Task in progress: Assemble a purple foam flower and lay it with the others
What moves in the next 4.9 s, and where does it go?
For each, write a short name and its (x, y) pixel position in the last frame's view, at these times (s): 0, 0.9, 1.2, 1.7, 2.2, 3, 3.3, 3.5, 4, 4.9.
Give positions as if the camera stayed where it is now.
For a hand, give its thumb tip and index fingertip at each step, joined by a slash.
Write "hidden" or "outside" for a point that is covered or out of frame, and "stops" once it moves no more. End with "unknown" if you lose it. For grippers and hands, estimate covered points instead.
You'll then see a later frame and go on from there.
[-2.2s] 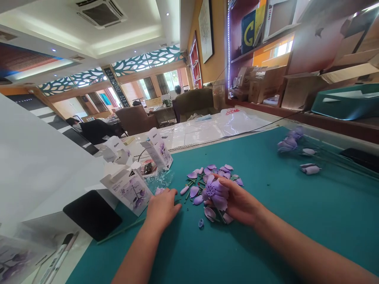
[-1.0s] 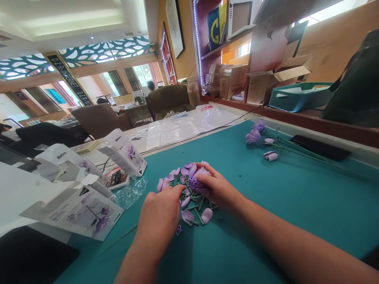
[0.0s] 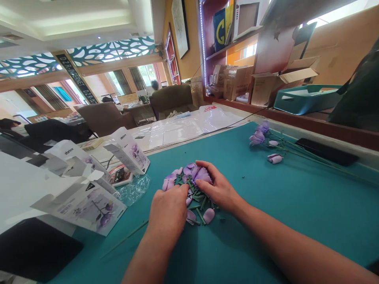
purple foam flower with stem and bud: (192, 185) (190, 187) (191, 186) (190, 183) (155, 155) (162, 144) (174, 139) (177, 137) (182, 139) (179, 141)
left hand: (179, 197)/(188, 196) (179, 199)/(188, 198) (179, 199)/(189, 198) (181, 193)/(190, 193) (160, 159)/(166, 153) (165, 134)/(163, 121) (163, 128)/(159, 117) (159, 129)/(158, 124) (188, 158)/(182, 156) (189, 155)/(193, 147)
right hand: (197, 181)/(195, 164) (196, 185)/(193, 164) (197, 183)/(194, 162) (195, 184)/(199, 155) (200, 174)/(197, 162) (189, 209)/(187, 215) (192, 196)/(192, 202) (195, 190)/(195, 196) (196, 186)/(201, 192) (195, 191)/(203, 197)

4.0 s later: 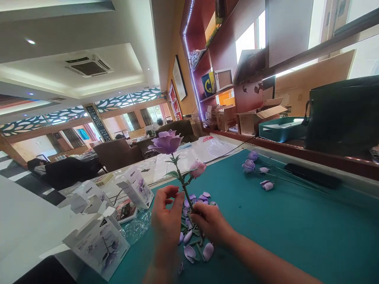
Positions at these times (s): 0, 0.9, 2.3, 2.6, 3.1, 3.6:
left hand: (182, 192)/(178, 191) (182, 190)/(184, 183) (172, 187)/(173, 183) (160, 193)/(159, 194) (181, 186)/(184, 185) (179, 187)/(179, 184)
right hand: (193, 217)/(196, 222) (192, 222)/(198, 226) (190, 225)/(195, 230) (194, 219)/(196, 225) (194, 222)/(195, 226) (196, 215)/(199, 220)

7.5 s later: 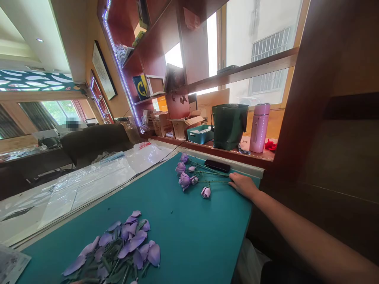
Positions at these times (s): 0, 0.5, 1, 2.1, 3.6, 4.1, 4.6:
white flower kit box: (11, 264) (11, 264) (11, 264) (11, 264) hidden (17, 250) (17, 250)
right hand: (230, 183)/(232, 183) (229, 182)/(231, 182) (212, 179)/(213, 177) (140, 230)/(141, 224) (131, 232)/(127, 229) (130, 233)/(129, 228) (130, 235)/(130, 230)

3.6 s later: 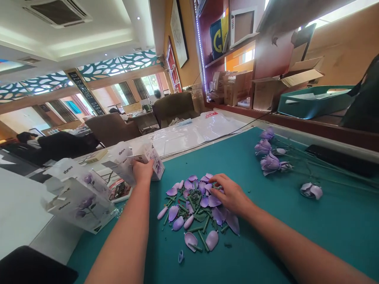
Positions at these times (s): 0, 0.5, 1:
white flower kit box: (82, 205) (80, 209) (81, 215)
black phone: (36, 267) (36, 267) (19, 283)

